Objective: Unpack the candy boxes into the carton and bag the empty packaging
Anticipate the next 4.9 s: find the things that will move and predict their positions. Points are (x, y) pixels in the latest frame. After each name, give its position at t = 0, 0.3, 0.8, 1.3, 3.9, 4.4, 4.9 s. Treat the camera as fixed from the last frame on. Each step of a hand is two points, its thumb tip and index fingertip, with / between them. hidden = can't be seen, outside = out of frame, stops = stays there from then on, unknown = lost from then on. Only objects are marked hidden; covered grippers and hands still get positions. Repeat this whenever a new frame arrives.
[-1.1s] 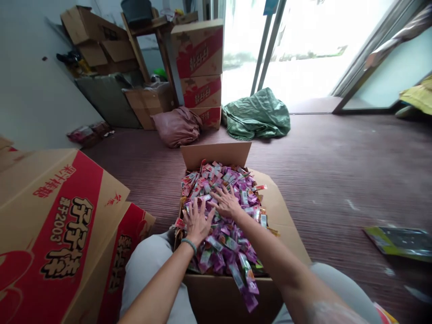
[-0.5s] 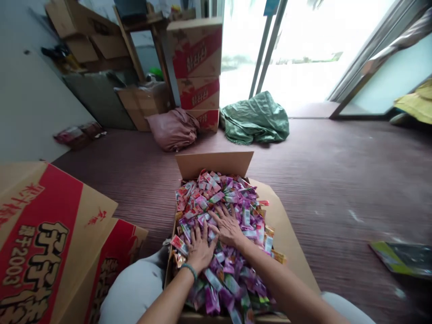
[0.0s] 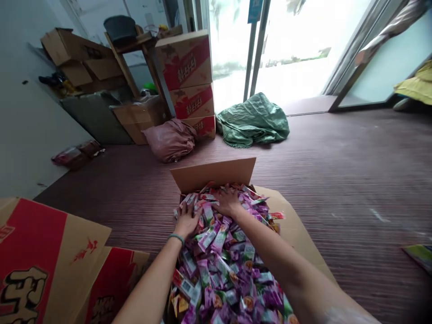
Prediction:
brown cardboard carton of candies: (226, 261) (226, 261) (226, 261) (226, 261) (231, 253) (227, 262) (223, 238)
left hand: (201, 210)/(193, 201) (208, 214)/(197, 202) (197, 218)/(197, 209) outside unknown
right hand: (210, 203)/(212, 193) (220, 203)/(216, 189) (230, 191)/(225, 189) (281, 240)/(275, 235) (303, 294)/(326, 311) outside (240, 221)/(236, 198)

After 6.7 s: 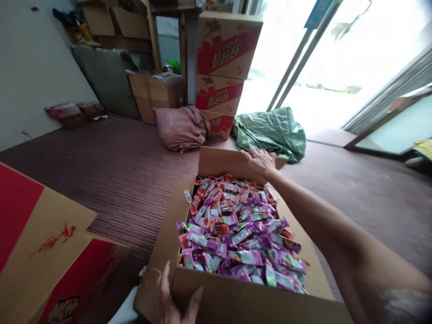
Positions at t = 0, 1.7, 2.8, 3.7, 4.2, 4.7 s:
brown cardboard carton of candies: (236, 243) (242, 255) (243, 258) (228, 250) (229, 251) (229, 254)
left hand: (192, 285)/(164, 264) (225, 222)/(217, 205) (227, 224)/(217, 207) (187, 204)/(182, 195) (190, 205)/(193, 189) (188, 207)/(187, 201)
right hand: (242, 153)/(247, 150) (270, 228)/(261, 226) (393, 300)/(335, 269) (244, 255)/(245, 235) stops

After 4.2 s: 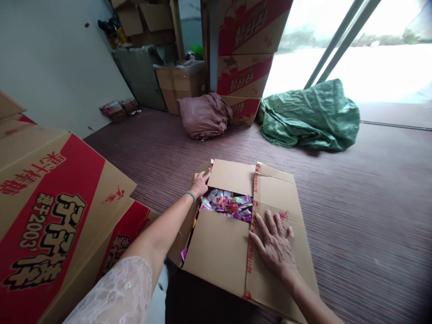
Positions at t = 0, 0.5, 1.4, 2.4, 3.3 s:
left hand: (206, 185)/(210, 172) (205, 186)/(204, 182) (198, 221)/(194, 222) (160, 211)/(155, 226) (261, 279)/(255, 236)

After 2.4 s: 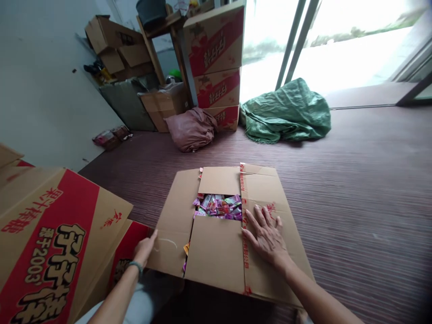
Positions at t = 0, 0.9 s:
brown cardboard carton of candies: (226, 227) (239, 224)
left hand: (157, 227)/(154, 242) (259, 273)/(249, 233)

